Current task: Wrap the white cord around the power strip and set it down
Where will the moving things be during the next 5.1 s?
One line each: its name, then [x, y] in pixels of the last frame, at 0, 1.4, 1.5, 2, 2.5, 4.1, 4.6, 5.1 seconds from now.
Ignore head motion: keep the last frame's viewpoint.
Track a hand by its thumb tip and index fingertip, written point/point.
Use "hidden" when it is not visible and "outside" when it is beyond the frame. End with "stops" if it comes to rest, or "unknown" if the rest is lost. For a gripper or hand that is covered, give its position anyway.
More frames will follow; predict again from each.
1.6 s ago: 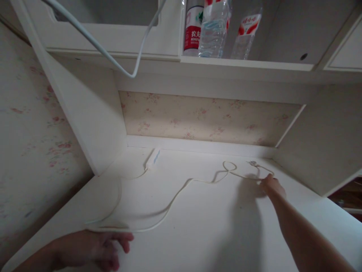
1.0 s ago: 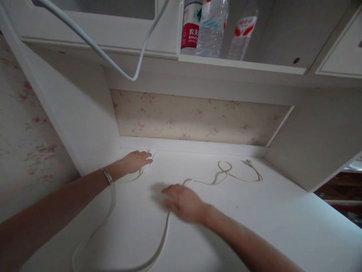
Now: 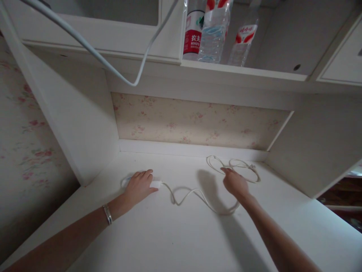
white power strip with blue sockets and cord: [143, 184] [167, 192] [167, 190] [161, 186] [167, 195] [170, 197] [166, 188] [168, 196]
left hand: [155, 188]/[153, 180] [166, 204]/[159, 192] [165, 203]/[159, 193] [160, 196]/[153, 190] [165, 210]/[159, 198] [167, 217]/[161, 196] [163, 200]/[159, 186] [164, 210]/[162, 193]
right hand: [226, 177]/[220, 172] [193, 183]/[192, 172] [190, 185]/[192, 171] [173, 203]/[171, 203] [171, 208]/[179, 194] unknown

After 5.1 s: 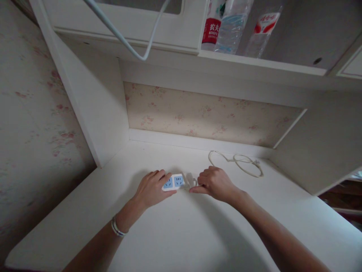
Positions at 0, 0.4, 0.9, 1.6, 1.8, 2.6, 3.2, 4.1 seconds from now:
white power strip with blue sockets and cord: [175, 181] [179, 194] [182, 200] [183, 200] [183, 188] [187, 189] [190, 201] [187, 185]
left hand: [173, 191]/[172, 176] [177, 205]/[178, 187] [181, 212]/[179, 189] [182, 215]/[180, 189] [182, 198]/[179, 176] [183, 200]/[185, 183] [189, 216]/[190, 191] [189, 196]/[186, 174]
right hand: [191, 190]/[203, 187] [186, 176]/[198, 184] [190, 165]/[196, 180] [190, 171]/[190, 188] [195, 179]/[194, 191] [200, 175]/[209, 187] [193, 168]/[206, 180] [196, 180]/[195, 188]

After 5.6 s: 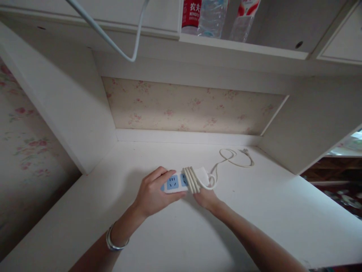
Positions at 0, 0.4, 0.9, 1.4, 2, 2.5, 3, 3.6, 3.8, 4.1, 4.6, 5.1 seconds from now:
white power strip with blue sockets and cord: [181, 181] [175, 174] [190, 200] [178, 177] [179, 184] [192, 206] [184, 187] [186, 192] [190, 200] [193, 206] [185, 186] [183, 180]
left hand: [183, 194]/[179, 175] [175, 182]/[171, 170] [190, 214]/[188, 195] [177, 186]/[172, 169] [180, 196]/[177, 182] [190, 217]/[190, 198] [182, 194]/[181, 174] [185, 202]/[185, 187] [186, 211]/[191, 193] [188, 217]/[192, 197] [180, 197]/[181, 182] [181, 190]/[184, 178]

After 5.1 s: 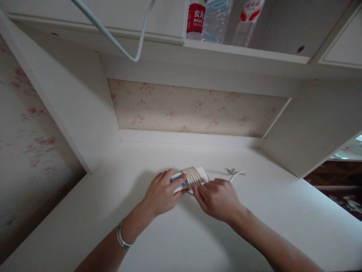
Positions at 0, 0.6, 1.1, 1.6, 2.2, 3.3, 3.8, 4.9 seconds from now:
white power strip with blue sockets and cord: [186, 180] [200, 204] [199, 200] [180, 173] [198, 203] [194, 186] [186, 176] [185, 178]
left hand: [184, 190]/[186, 178] [196, 220]/[202, 200] [193, 211]/[199, 195] [178, 182]/[181, 172] [195, 214]/[195, 203] [191, 196]/[194, 184] [183, 186]/[187, 177] [183, 190]/[186, 174]
right hand: [194, 188]/[202, 196] [191, 171]/[201, 183] [194, 176]/[197, 188] [193, 185]/[198, 193] [187, 164]/[194, 171] [191, 188]/[189, 186] [190, 187]/[188, 194] [195, 189]/[192, 190]

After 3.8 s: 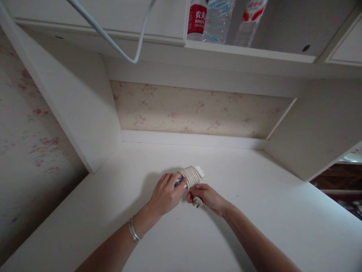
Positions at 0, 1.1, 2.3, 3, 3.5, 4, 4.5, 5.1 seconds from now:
white power strip with blue sockets and cord: [186, 178] [185, 180] [177, 168] [181, 176] [176, 173] [184, 176] [190, 187] [191, 188]
left hand: [183, 188]/[188, 179] [184, 192]/[187, 176] [179, 187]/[176, 172] [178, 178]/[185, 183] [174, 172]/[179, 177] [183, 183]/[178, 170] [190, 196]/[189, 181] [190, 206]/[191, 196]
right hand: [190, 189]/[189, 196] [195, 191]/[193, 192] [211, 182]/[210, 179] [226, 173]/[223, 174] [216, 183]/[215, 179] [201, 189]/[198, 185] [197, 188]/[196, 193] [190, 191]/[191, 195]

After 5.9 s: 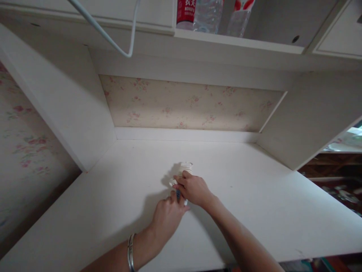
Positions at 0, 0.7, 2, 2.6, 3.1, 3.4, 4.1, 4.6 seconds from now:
white power strip with blue sockets and cord: [183, 182] [183, 183] [185, 180] [184, 180] [184, 180] [185, 180] [186, 179] [210, 170]
left hand: [190, 205]/[185, 196] [176, 187]/[181, 180] [181, 186]/[183, 183] [184, 191]/[185, 185] [186, 194]/[188, 187] [187, 195]/[189, 187] [182, 184]/[186, 182] [205, 174]/[204, 175]
right hand: [175, 186]/[174, 178] [179, 188]/[178, 179] [183, 197]/[188, 178] [186, 198]/[189, 179] [186, 202]/[189, 182] [188, 204]/[188, 184] [190, 198]/[192, 183] [215, 183]/[217, 175]

